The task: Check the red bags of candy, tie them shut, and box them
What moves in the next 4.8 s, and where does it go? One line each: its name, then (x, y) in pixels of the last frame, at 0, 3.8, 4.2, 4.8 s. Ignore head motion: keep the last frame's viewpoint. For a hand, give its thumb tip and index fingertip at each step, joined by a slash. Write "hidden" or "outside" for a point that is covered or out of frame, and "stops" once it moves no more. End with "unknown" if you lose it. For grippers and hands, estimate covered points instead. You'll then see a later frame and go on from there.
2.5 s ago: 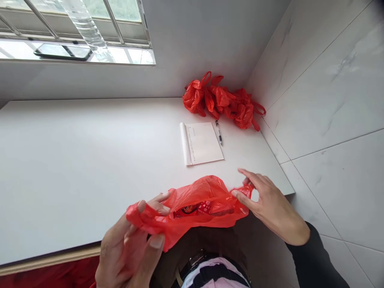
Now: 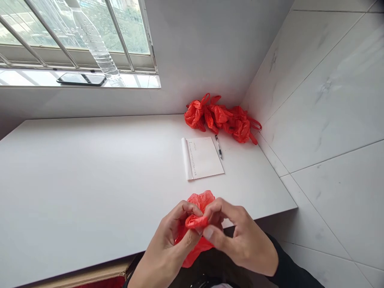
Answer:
red plastic bag of candy: (196, 114) (179, 126) (176, 209) (184, 210)
right hand: (204, 234)/(203, 225) (187, 125)/(183, 119) (206, 200)/(200, 196) (225, 188)/(222, 189)

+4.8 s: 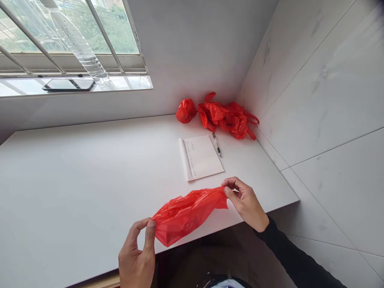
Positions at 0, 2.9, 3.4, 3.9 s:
red plastic bag of candy: (185, 214) (188, 227) (193, 226) (194, 222)
right hand: (225, 188)/(222, 189) (206, 210)/(219, 223) (211, 212)/(217, 219) (204, 208)/(206, 209)

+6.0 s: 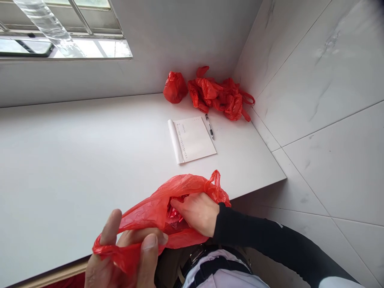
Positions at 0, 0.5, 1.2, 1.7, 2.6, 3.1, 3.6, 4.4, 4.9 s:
red plastic bag of candy: (175, 210) (172, 210) (180, 252) outside (156, 211) (166, 211) (173, 205) (190, 206) outside

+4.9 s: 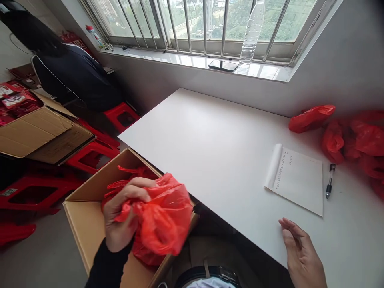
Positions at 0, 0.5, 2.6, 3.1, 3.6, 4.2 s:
red plastic bag of candy: (161, 214) (145, 202) hidden hidden hidden hidden
red plastic bag of candy: (351, 140) (351, 140) (305, 144) (253, 193) (244, 186) (247, 190)
left hand: (141, 203)/(149, 199) (146, 196)/(139, 190) unknown
right hand: (285, 230)/(283, 222) (275, 229)/(273, 221) outside (337, 203)/(352, 192) (321, 209)/(320, 207) (331, 215)/(323, 213)

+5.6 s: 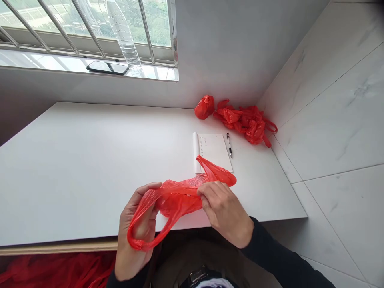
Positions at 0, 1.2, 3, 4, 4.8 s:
red plastic bag of candy: (182, 198) (190, 204) (186, 208) (192, 208) (191, 215)
left hand: (157, 195)/(159, 188) (154, 220)/(165, 212) (138, 228)/(148, 202) (156, 218)/(151, 245) (148, 231)/(144, 230)
right hand: (205, 198)/(197, 198) (206, 196)/(201, 187) unknown

